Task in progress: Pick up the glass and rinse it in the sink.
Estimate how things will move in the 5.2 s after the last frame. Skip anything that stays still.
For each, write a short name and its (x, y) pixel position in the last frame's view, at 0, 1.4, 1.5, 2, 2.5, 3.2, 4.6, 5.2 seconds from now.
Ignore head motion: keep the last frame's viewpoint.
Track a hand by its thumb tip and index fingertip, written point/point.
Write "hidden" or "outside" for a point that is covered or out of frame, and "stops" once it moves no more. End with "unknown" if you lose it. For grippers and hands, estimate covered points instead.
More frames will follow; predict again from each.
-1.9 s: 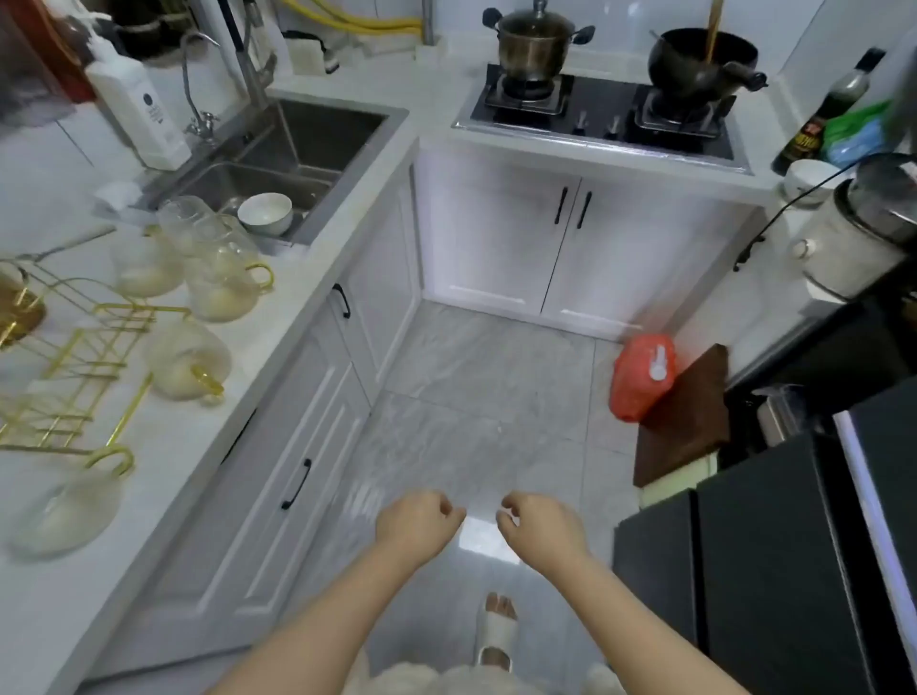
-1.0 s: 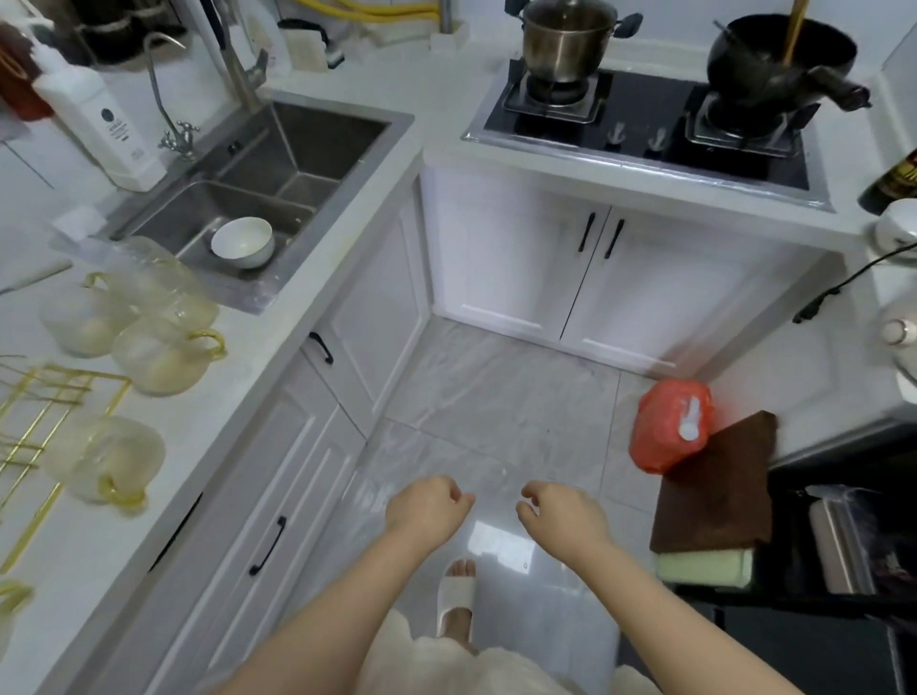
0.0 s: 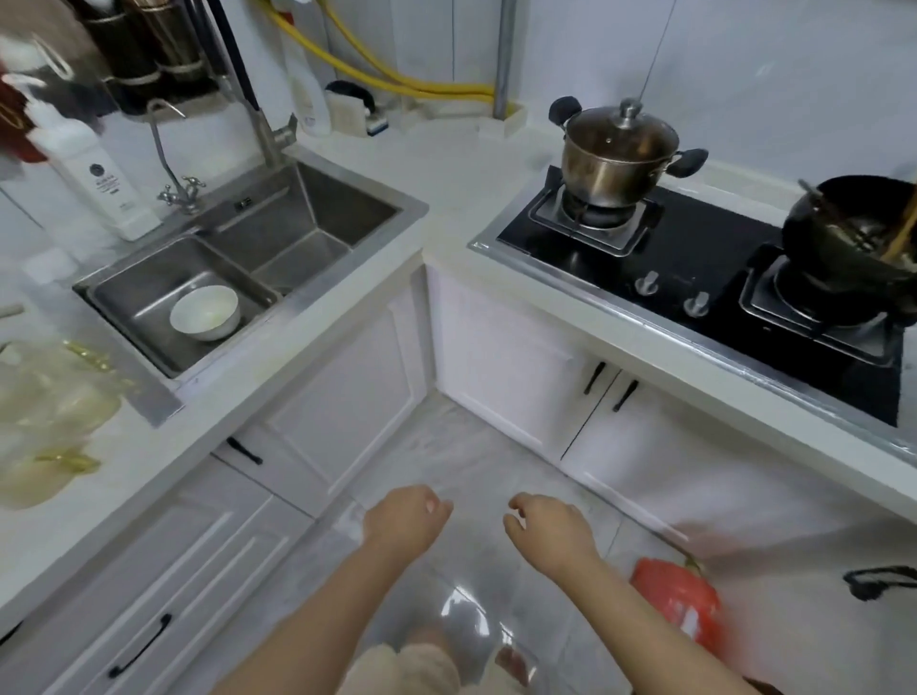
textured glass mug with gold handle: (75, 381) (75, 381) (75, 381) (75, 381) (75, 381) (75, 381) (68, 362) (87, 302)
left hand: (446, 499)/(438, 515) (398, 314)/(394, 333) (403, 308)/(398, 328) (378, 268)/(378, 289) (312, 243)/(313, 261) (202, 259)/(202, 277) (48, 338)/(5, 354) (80, 289)/(29, 289)
right hand: (510, 509)/(510, 500) (435, 297)/(438, 305) (435, 294)/(437, 302) (400, 261)/(405, 270) (329, 228)/(336, 241) (223, 257)/(216, 263) (67, 349)/(26, 328) (88, 292)/(60, 266)

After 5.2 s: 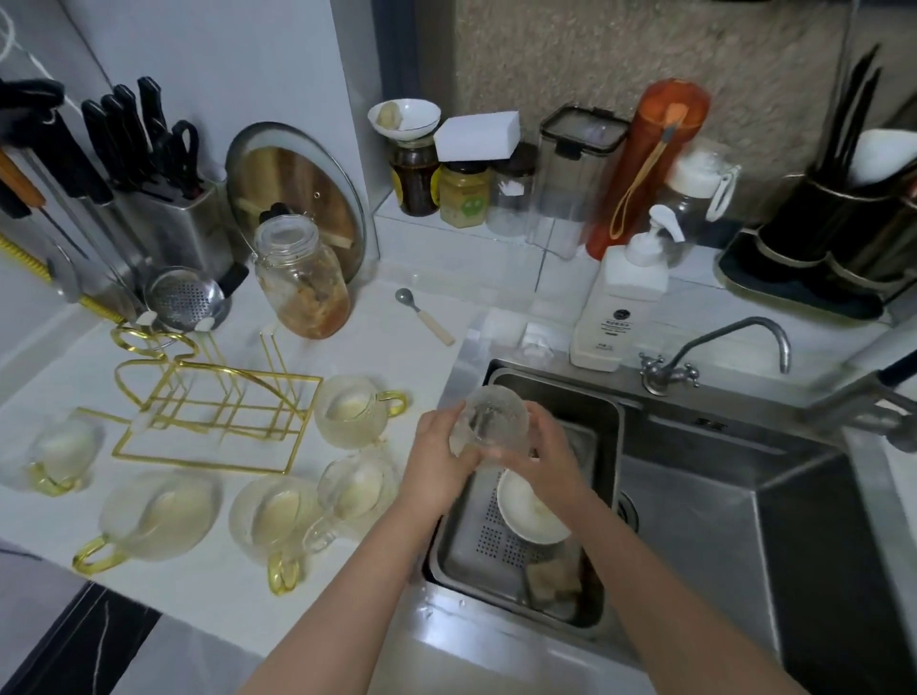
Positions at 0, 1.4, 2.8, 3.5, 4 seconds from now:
textured glass mug with gold handle: (494, 421) (865, 499) (854, 508) (842, 522) (841, 520)
left hand: (487, 448)/(467, 399) (860, 489)/(846, 444) (863, 497)/(827, 470) (797, 504)/(804, 487) (800, 498)/(792, 477)
right hand: (489, 456)/(501, 419) outside (914, 487)/(893, 465) (825, 557)/(874, 512) (887, 538)/(870, 490)

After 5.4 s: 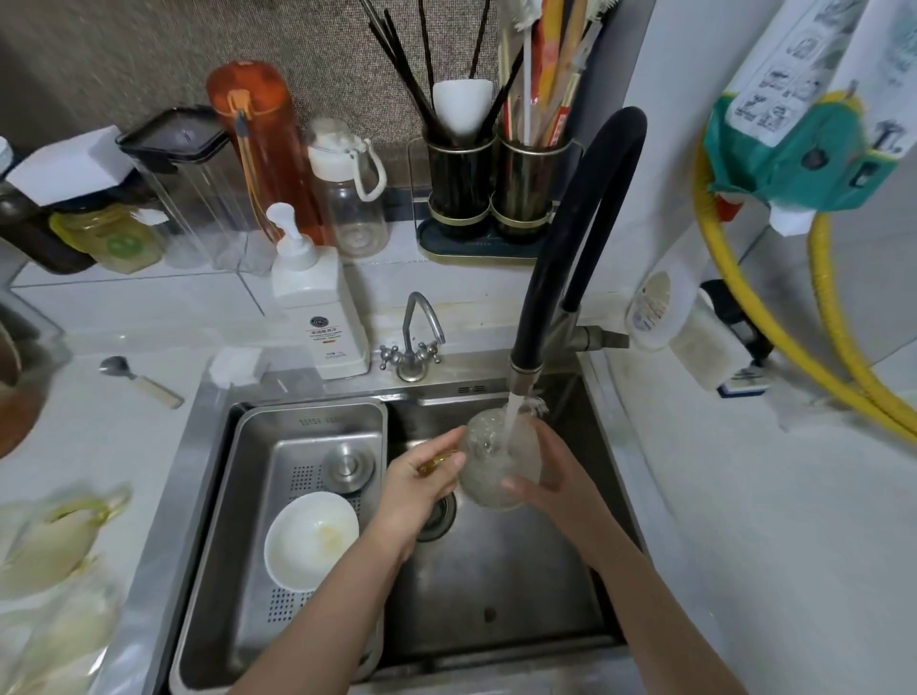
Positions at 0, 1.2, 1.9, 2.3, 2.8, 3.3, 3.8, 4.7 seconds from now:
textured glass mug with gold handle: (500, 457) (480, 447) (497, 468) (506, 512) (500, 482) (508, 437) (502, 442) (499, 452)
left hand: (461, 459)/(463, 430) (447, 445)/(447, 418) (462, 453)/(460, 454) (471, 477)/(463, 493) (459, 451)/(455, 458) (470, 436)/(463, 436) (459, 443)/(458, 439) (466, 426)/(459, 437)
right hand: (494, 480)/(505, 423) (476, 447)/(482, 410) (492, 453)/(497, 435) (514, 458)/(520, 487) (499, 445)/(504, 467) (508, 465)/(519, 412) (494, 467)/(512, 407) (505, 437)/(509, 431)

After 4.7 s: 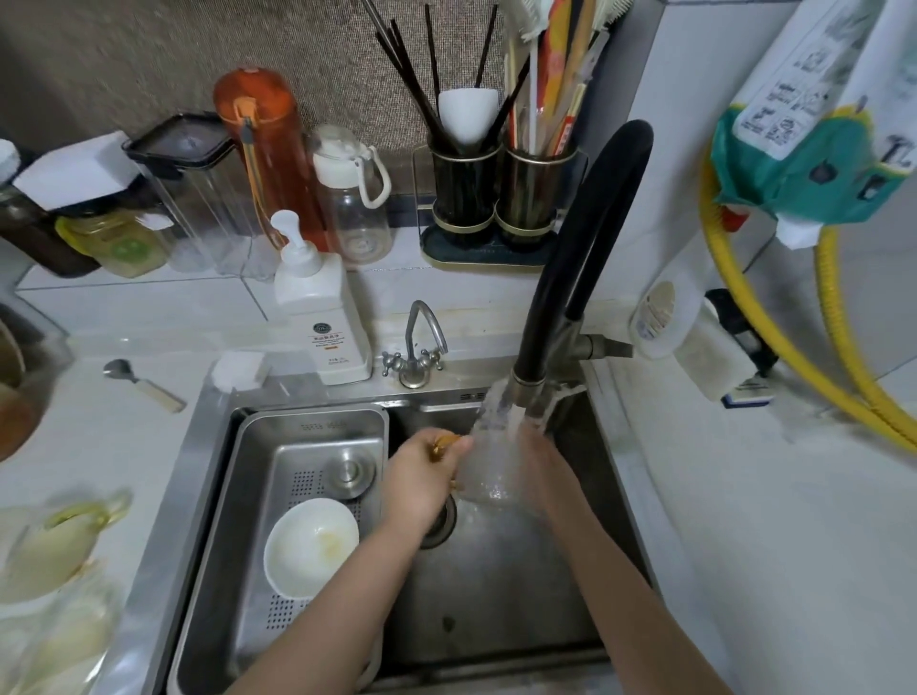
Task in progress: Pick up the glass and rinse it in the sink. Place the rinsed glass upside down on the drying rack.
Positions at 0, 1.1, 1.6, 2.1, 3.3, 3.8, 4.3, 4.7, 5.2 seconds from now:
textured glass mug with gold handle: (502, 461) (522, 464) (522, 450) (547, 428) (515, 453) (468, 512) (454, 504) (457, 511) (485, 563)
left hand: (469, 435)/(461, 445) (495, 446)/(463, 463) (505, 437)/(482, 461) (529, 420)/(528, 444) (470, 423)/(479, 441) (397, 472)/(412, 480) (408, 501)/(406, 461) (409, 549)/(397, 460) (437, 554)/(430, 504)
right hand: (508, 445)/(512, 439) (535, 426)/(532, 447) (536, 418)/(531, 414) (594, 387)/(595, 362) (537, 439)/(521, 415) (489, 503)/(486, 462) (465, 527)/(503, 444) (482, 593)/(509, 451) (517, 563)/(522, 485)

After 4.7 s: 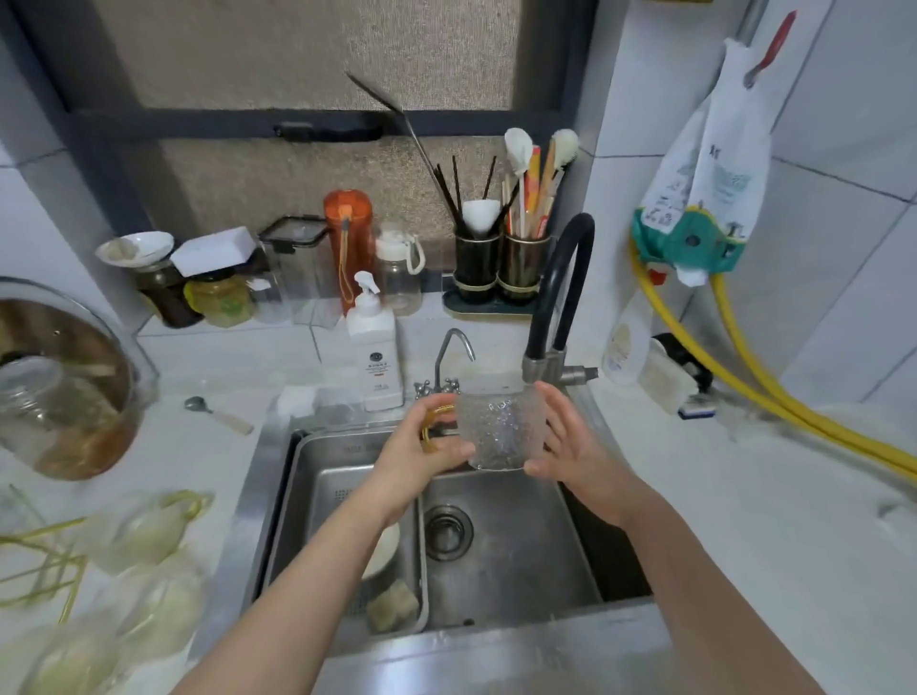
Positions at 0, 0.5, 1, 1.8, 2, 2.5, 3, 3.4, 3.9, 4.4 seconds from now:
textured glass mug with gold handle: (500, 424) (524, 456) (473, 496) outside outside outside outside outside outside outside
left hand: (472, 448)/(460, 397) (490, 450)/(481, 426) (439, 513)/(428, 481) outside outside outside outside outside outside outside
right hand: (520, 472)/(528, 390) (540, 445)/(538, 404) (489, 448)/(462, 444) outside outside outside outside outside outside outside

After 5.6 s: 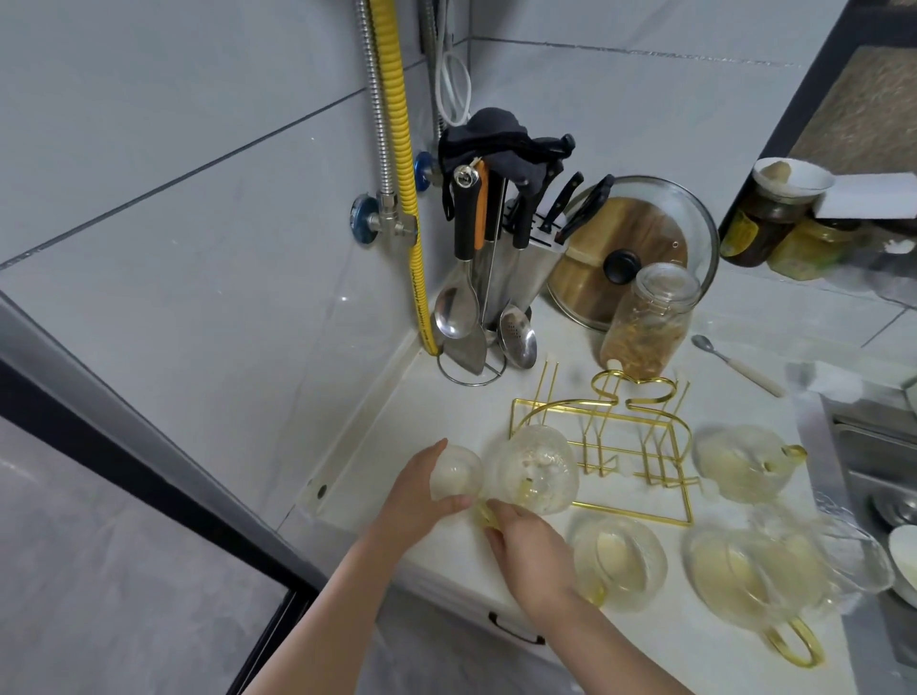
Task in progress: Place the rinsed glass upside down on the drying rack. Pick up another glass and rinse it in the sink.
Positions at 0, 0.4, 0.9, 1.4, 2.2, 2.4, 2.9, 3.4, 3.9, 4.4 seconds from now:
textured glass mug with gold handle: (453, 476) (453, 505) (496, 511) (874, 634) outside outside outside outside outside outside
left hand: (472, 498)/(443, 440) (463, 540)/(435, 466) (538, 568)/(488, 477) outside outside outside outside outside outside outside
right hand: (490, 515)/(483, 489) (490, 543)/(488, 528) (560, 555)/(560, 550) outside outside outside outside outside outside outside

